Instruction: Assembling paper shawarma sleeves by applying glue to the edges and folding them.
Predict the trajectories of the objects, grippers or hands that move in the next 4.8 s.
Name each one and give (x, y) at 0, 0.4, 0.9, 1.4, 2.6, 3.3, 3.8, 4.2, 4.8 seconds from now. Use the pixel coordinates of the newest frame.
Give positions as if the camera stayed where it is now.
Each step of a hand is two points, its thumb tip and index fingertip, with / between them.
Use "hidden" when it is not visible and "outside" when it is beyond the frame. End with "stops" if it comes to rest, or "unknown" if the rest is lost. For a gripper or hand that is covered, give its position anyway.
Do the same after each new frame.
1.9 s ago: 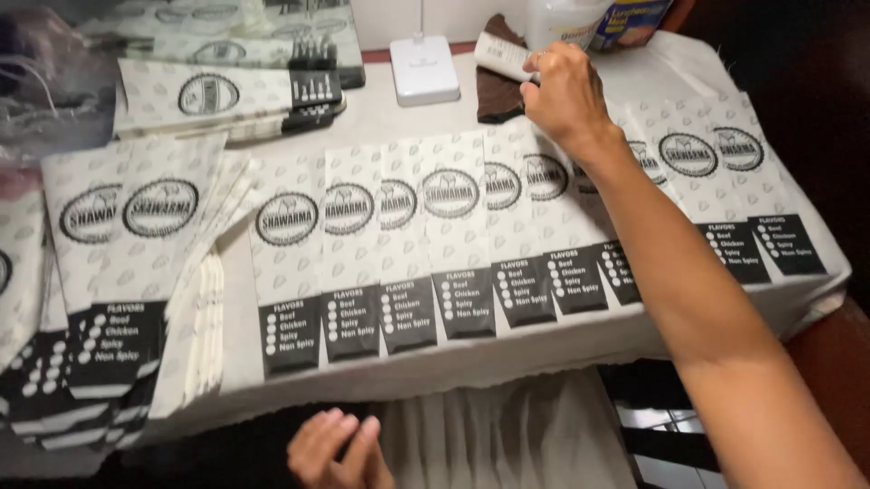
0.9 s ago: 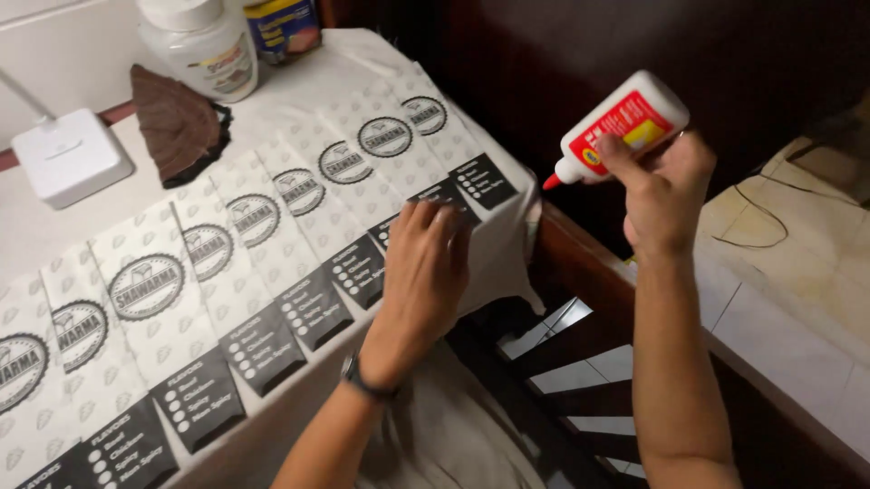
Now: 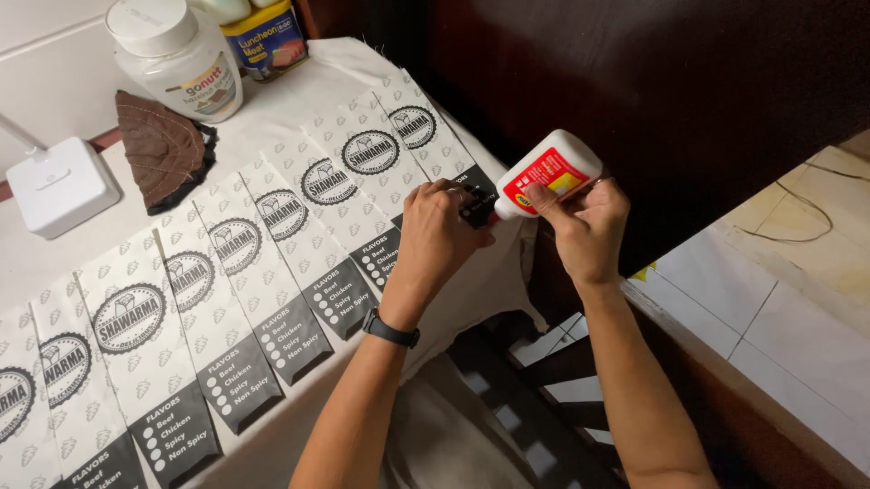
white glue bottle with red label and nozzle: (546, 177) (537, 184) (538, 184) (536, 188) (543, 183) (548, 186) (496, 207) (499, 210) (490, 214)
left hand: (496, 238)/(471, 207) (491, 246)/(471, 205) (491, 246)/(471, 201) (489, 244)/(469, 202) (460, 214)/(467, 205) (435, 242)/(430, 232) (451, 264)/(433, 232) (451, 259)/(432, 229) (426, 244)/(434, 231)
right hand: (531, 189)/(559, 175) (516, 195)/(546, 180) (518, 197)/(550, 179) (519, 200)/(550, 183) (519, 194)/(550, 181) (526, 195)/(561, 178) (473, 229)/(504, 200) (479, 234)/(510, 206) (472, 232)/(499, 212)

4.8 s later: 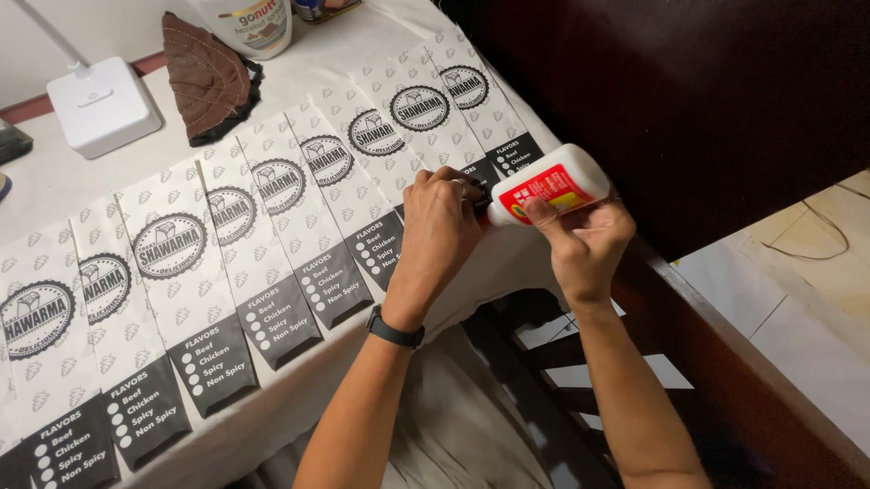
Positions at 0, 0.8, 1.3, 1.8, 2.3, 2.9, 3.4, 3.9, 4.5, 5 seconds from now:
white glue bottle with red label and nozzle: (546, 189) (561, 189) (504, 211) (508, 209) (515, 208) (500, 213) (518, 212) (447, 241) (480, 225) (449, 241)
left hand: (469, 214)/(477, 202) (443, 247)/(439, 238) (453, 270)/(440, 235) (452, 260)/(442, 235) (438, 241)/(442, 233) (421, 241)/(444, 238) (395, 276)/(392, 269) (402, 292)/(389, 267) (409, 282)/(391, 263) (380, 270)/(394, 263)
right hand: (524, 205)/(555, 187) (533, 206)/(571, 184) (482, 241)/(514, 207) (485, 239)/(521, 205) (487, 233)/(525, 201) (479, 238)/(514, 209) (498, 235)/(535, 207) (429, 272)/(464, 232) (457, 257)/(496, 214) (433, 269)/(466, 226)

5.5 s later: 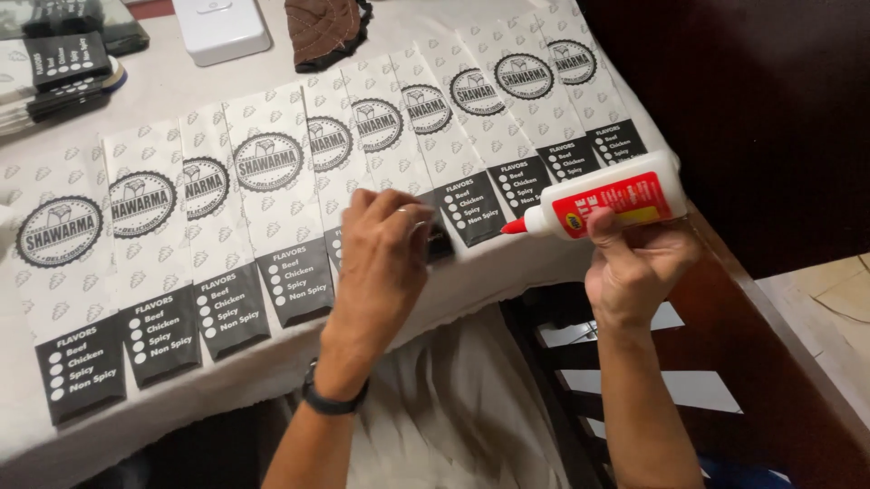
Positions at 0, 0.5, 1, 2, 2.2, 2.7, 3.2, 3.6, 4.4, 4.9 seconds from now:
white glue bottle with red label and nozzle: (604, 200) (495, 223) (512, 217) (530, 215) (554, 209) (472, 227) (458, 237) (431, 246) (462, 242) (459, 237)
left hand: (424, 231)/(438, 231) (430, 283)/(419, 249) (431, 284)/(418, 248) (403, 260)/(421, 250) (405, 267)/(421, 252) (373, 292)/(365, 274) (376, 311)/(367, 272) (379, 305)/(367, 269) (351, 277)/(365, 272) (305, 304)/(301, 294)
right hand: (575, 212)/(627, 183) (480, 254)/(516, 216) (489, 243)/(532, 205) (505, 236)/(549, 200) (532, 219)/(581, 180) (454, 258)/(490, 227) (446, 272)/(472, 236) (419, 275)/(448, 240) (442, 269)/(478, 236) (447, 265)/(490, 225)

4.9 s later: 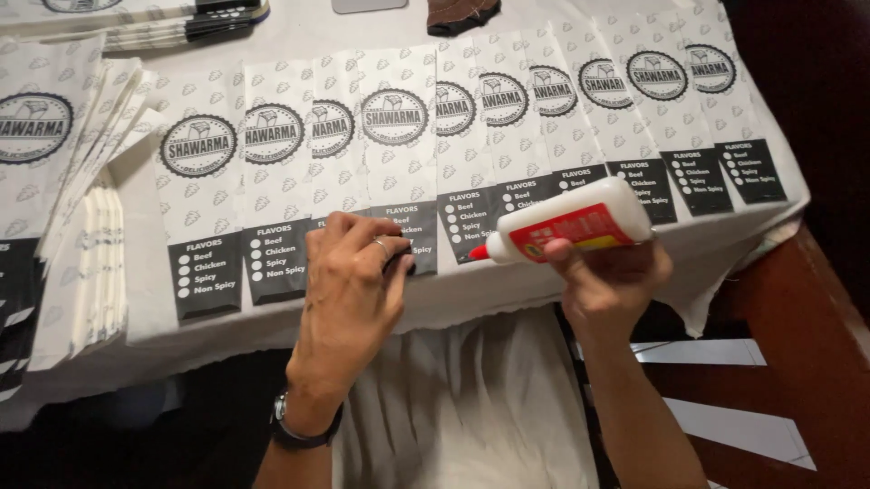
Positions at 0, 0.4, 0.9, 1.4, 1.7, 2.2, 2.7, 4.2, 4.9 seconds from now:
white glue bottle with red label and nozzle: (567, 224) (491, 232) (501, 232) (480, 237) (488, 235) (470, 239) (575, 220) (414, 239) (403, 245)
left hand: (409, 259)/(408, 249) (406, 293)/(406, 247) (408, 275)/(402, 250) (391, 256)/(402, 251) (374, 254)/(400, 251) (368, 264)/(401, 253) (422, 274)/(414, 238) (331, 304)/(329, 267) (323, 280)/(328, 269)
right hand: (548, 250)/(603, 218) (475, 265)/(505, 228) (484, 264)/(517, 228) (460, 268)/(499, 230) (473, 266)/(511, 233) (452, 265)/(492, 229) (561, 234)/(609, 204) (392, 268)/(425, 240) (391, 273)/(417, 234)

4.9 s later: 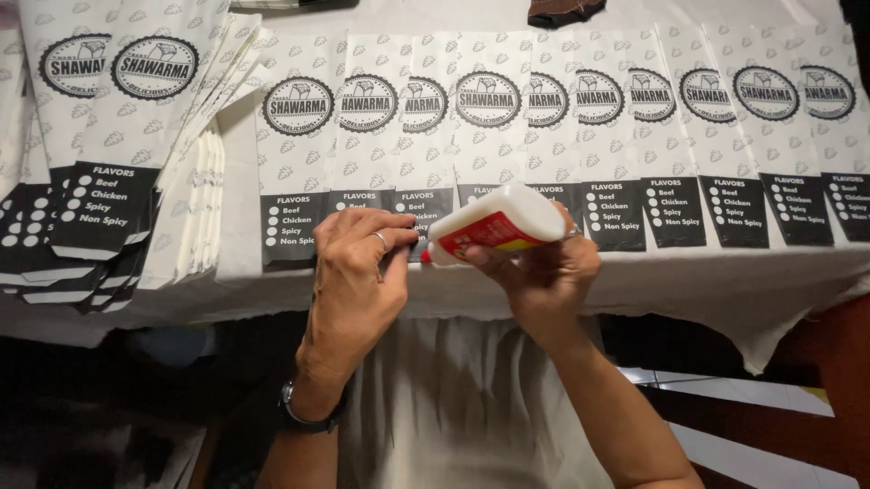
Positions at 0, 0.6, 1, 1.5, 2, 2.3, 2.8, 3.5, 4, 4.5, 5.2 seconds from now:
white glue bottle with red label and nozzle: (493, 227) (547, 218) (425, 218) (432, 218) (415, 219) (452, 211) (442, 218) (455, 211) (359, 214) (338, 214) (368, 204)
left hand: (410, 250)/(417, 240) (368, 238)/(382, 232) (351, 269)/(349, 243) (348, 278)/(349, 245) (350, 270)/(348, 244) (353, 255)/(351, 241) (331, 249)/(350, 242) (303, 243)/(340, 229) (287, 262)/(293, 234) (277, 277)/(293, 233) (285, 262)/(293, 236)
right hand: (476, 253)/(509, 219) (521, 245)/(559, 224) (415, 249)/(440, 207) (421, 246)/(442, 206) (407, 246)/(426, 209) (441, 242)/(467, 202) (424, 245)/(450, 208) (438, 234)/(468, 209) (339, 249)/(369, 221) (319, 249)/(342, 218) (348, 239)/(379, 209)

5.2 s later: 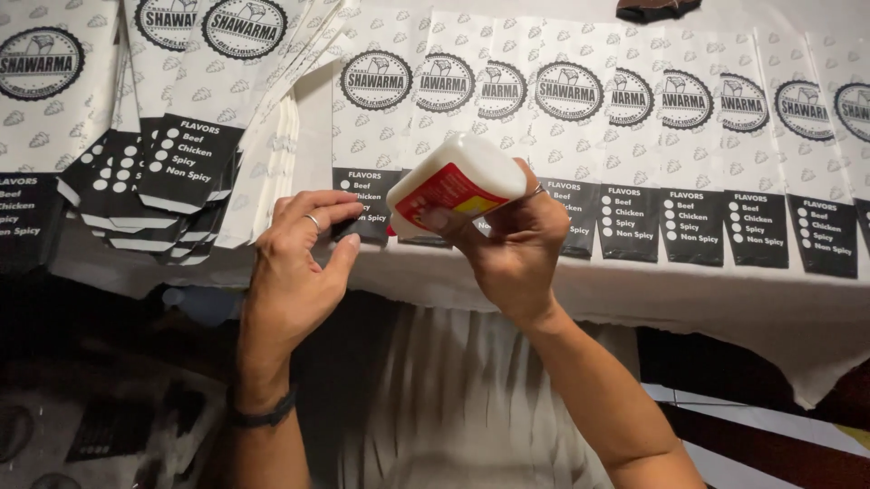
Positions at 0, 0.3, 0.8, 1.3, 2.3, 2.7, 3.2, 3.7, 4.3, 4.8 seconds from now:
white glue bottle with red label and nozzle: (454, 186) (412, 196) (409, 196) (512, 189) outside outside outside stops
left hand: (353, 236)/(362, 210) (350, 236)/(361, 210) (323, 239)/(358, 213) (320, 231)/(365, 207) (338, 221)/(373, 206) (305, 237)/(339, 219) (518, 244)/(544, 220) outside outside outside
right hand: (427, 219)/(460, 193) (391, 229)/(418, 206) (384, 230)/(412, 200) (491, 213)/(514, 197) outside outside outside outside outside outside

